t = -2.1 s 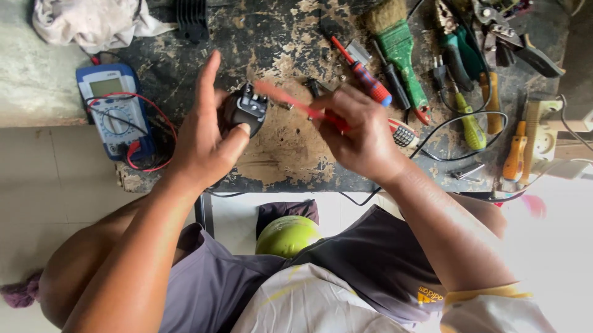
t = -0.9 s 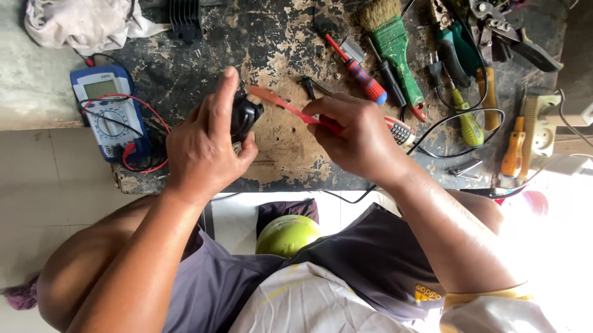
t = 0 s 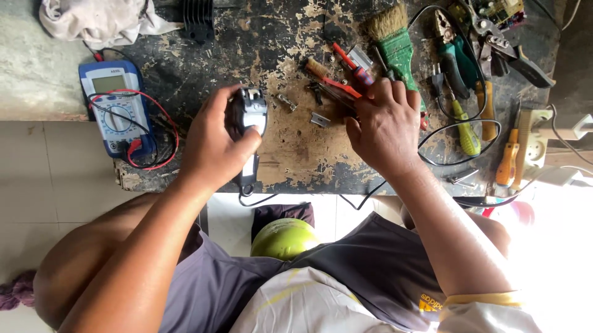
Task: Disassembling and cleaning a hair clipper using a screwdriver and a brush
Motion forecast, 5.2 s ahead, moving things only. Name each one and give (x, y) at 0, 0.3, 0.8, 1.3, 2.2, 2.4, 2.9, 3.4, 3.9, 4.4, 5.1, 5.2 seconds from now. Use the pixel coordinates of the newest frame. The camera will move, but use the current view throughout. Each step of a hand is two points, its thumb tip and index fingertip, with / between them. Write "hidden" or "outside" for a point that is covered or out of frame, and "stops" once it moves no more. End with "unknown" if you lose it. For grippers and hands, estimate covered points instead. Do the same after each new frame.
black corded hair clipper: (248, 134) (239, 135) (242, 134) (238, 120) (237, 105) (237, 107) (238, 106) (237, 106) (241, 108) (242, 112) (230, 107) (232, 109)
red-shafted screwdriver with red and blue handle: (357, 70) (357, 70) (357, 70) (351, 70) (323, 138) (319, 138) (313, 135) (319, 143) (322, 146) (327, 149) (346, 137) (344, 136)
left hand: (256, 132)/(248, 90) (245, 113)/(248, 96) (249, 104)/(246, 96) (249, 109)/(246, 81) (250, 114)/(236, 84) (250, 115)/(236, 85) (249, 113)/(236, 87) (252, 116)/(235, 84) (253, 120)/(236, 85) (252, 125)/(238, 88) (248, 110)/(227, 89) (250, 115)/(235, 92)
right hand: (351, 119)/(362, 113) (349, 119)/(360, 117) (348, 118)/(360, 116) (366, 80)/(372, 74) (329, 143)/(326, 132) (329, 139)/(325, 131) (326, 140)/(323, 128) (316, 149)/(312, 141) (305, 155)/(315, 145) (308, 159)/(313, 152) (315, 149)/(323, 139) (315, 147)/(320, 137)

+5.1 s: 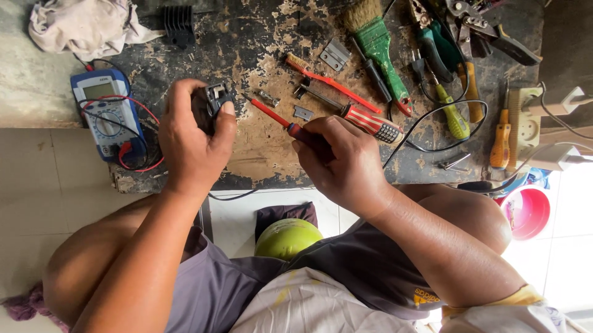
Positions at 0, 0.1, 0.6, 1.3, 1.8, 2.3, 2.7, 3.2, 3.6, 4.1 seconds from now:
black corded hair clipper: (210, 108) (212, 110) (218, 114) (223, 121) (219, 123) (221, 125) (223, 125) (224, 126) (224, 128) (225, 123)
red-shafted screwdriver with red and blue handle: (294, 130) (290, 130) (284, 130) (284, 129) (282, 131) (282, 136) (282, 138) (283, 139) (283, 141) (289, 135)
left hand: (229, 110)/(207, 90) (232, 114)/(215, 93) (235, 116)/(224, 94) (238, 124)/(232, 96) (236, 122)/(225, 101) (240, 124)/(228, 101) (241, 127)/(229, 104) (239, 127)/(229, 104) (240, 129)/(229, 107) (243, 122)/(232, 98)
right hand: (298, 144)/(305, 134) (298, 142)/(301, 132) (290, 142)/(293, 133) (287, 137)/(290, 128) (289, 132)/(287, 133) (284, 142)/(286, 136) (284, 147)/(287, 140) (284, 150)/(288, 142) (287, 145)/(288, 146) (294, 145)/(294, 141)

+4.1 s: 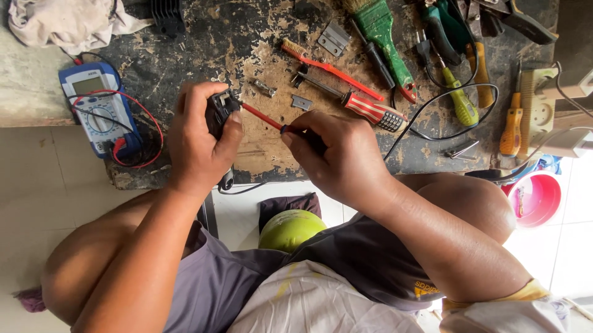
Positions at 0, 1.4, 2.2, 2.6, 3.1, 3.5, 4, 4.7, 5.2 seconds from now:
black corded hair clipper: (220, 117) (227, 121) (227, 116) (220, 110) (236, 125) (236, 121) (234, 126) stops
red toothbrush: (331, 69) (331, 69) (331, 69) (331, 69) (322, 68) (321, 69) (277, 93) (262, 109) (262, 113)
red-shafted screwdriver with red and blue handle: (285, 130) (284, 135) (288, 136) (372, 46) (350, 62) stops
left hand: (238, 115)/(226, 90) (236, 130)/(227, 96) (237, 123)/(229, 90) (230, 97)/(213, 77) (246, 104)/(249, 84) (249, 122)/(245, 96) (245, 123)/(247, 99) (244, 120)/(244, 98) (243, 118)/(245, 99)
right hand: (291, 139)/(291, 135) (281, 144)/(285, 136) (289, 150)/(291, 139) (381, 49)/(385, 48) (341, 80)/(351, 75) (339, 85)/(343, 77) (313, 97)/(305, 97) (299, 114)/(295, 121) (301, 116)/(296, 120)

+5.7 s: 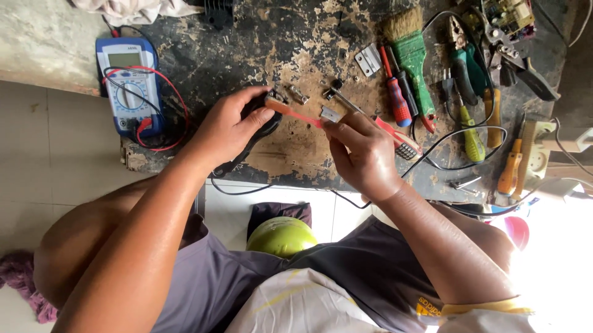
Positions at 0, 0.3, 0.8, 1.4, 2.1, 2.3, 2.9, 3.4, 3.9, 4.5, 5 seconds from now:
black corded hair clipper: (254, 128) (249, 133) (249, 130) (241, 143) (235, 136) (234, 136) (240, 136) (240, 134) (245, 142) stops
red toothbrush: (310, 120) (321, 114) (332, 108) (308, 129) (303, 126) (305, 123) (301, 115) (310, 106) (300, 123) (314, 106) (314, 104)
left hand: (268, 112)/(270, 92) (266, 108)/(269, 92) (253, 102)/(262, 91) (245, 96)/(280, 98) (227, 91)/(275, 69) (232, 86)/(276, 66) (231, 87)/(261, 67) (230, 92)/(248, 77) (236, 95)/(251, 78) (229, 97)/(243, 80) (231, 99)/(249, 83)
right hand: (328, 128)/(325, 132) (339, 124)/(333, 126) (346, 119)/(340, 116) (327, 137)/(322, 136) (321, 149)/(314, 136) (323, 145)/(316, 131) (324, 131)/(312, 113) (324, 122)/(316, 113) (315, 132)/(307, 136) (328, 121)/(318, 111) (329, 122)/(319, 109)

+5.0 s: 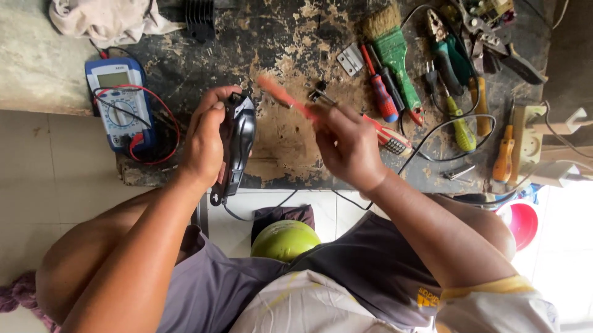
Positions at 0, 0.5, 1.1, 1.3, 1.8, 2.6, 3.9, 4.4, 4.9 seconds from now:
black corded hair clipper: (237, 145) (247, 141) (243, 118) (245, 121) (247, 123) (252, 120) (260, 127) (257, 133) (253, 140)
red toothbrush: (299, 106) (308, 104) (303, 118) (314, 104) (310, 105) (313, 106) (347, 83) (387, 61) (382, 70)
left hand: (221, 108)/(238, 91) (244, 109)/(253, 106) (268, 131)/(248, 95) (265, 136)/(250, 97) (259, 140)/(247, 98) (256, 137)/(248, 98) (258, 129)/(254, 103) (279, 139)/(266, 99) (269, 129)/(265, 92)
right hand: (318, 123)/(306, 111) (323, 118)/(312, 107) (324, 127)/(312, 117) (332, 117)/(320, 106) (325, 120)/(314, 111) (326, 120)/(312, 114) (351, 104)/(345, 84) (398, 81)/(402, 70) (394, 86)/(397, 80)

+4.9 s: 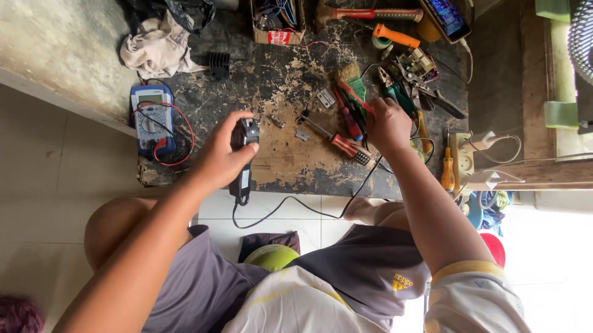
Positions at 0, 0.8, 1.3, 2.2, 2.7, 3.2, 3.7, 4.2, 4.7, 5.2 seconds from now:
black corded hair clipper: (244, 159) (248, 164) (254, 169) (242, 184) stops
red toothbrush: (359, 101) (343, 93) (391, 94) (391, 94) (391, 94) (389, 84) (396, 81) (324, 121) (316, 126) (314, 127)
small metal clipper blade: (301, 135) (301, 135) (301, 135) (311, 135) (307, 125) (296, 108) (286, 105) (286, 106) (284, 111) (284, 114)
left hand: (257, 150)/(254, 116) (258, 156)/(263, 127) (261, 155)/(264, 126) (269, 126)/(273, 115) (297, 137)/(295, 134) (280, 120)/(284, 118) (270, 116)/(272, 117) (270, 119)/(273, 115) (273, 122)/(273, 119) (274, 124)/(273, 121)
right hand: (369, 115)/(371, 110) (342, 97)/(333, 84) (318, 140)/(320, 136) (313, 139)/(313, 138) (315, 132)/(310, 123) (388, 102)/(391, 89) (399, 96)/(401, 94) (326, 132)/(323, 124) (323, 133)/(327, 138) (319, 133)/(321, 137)

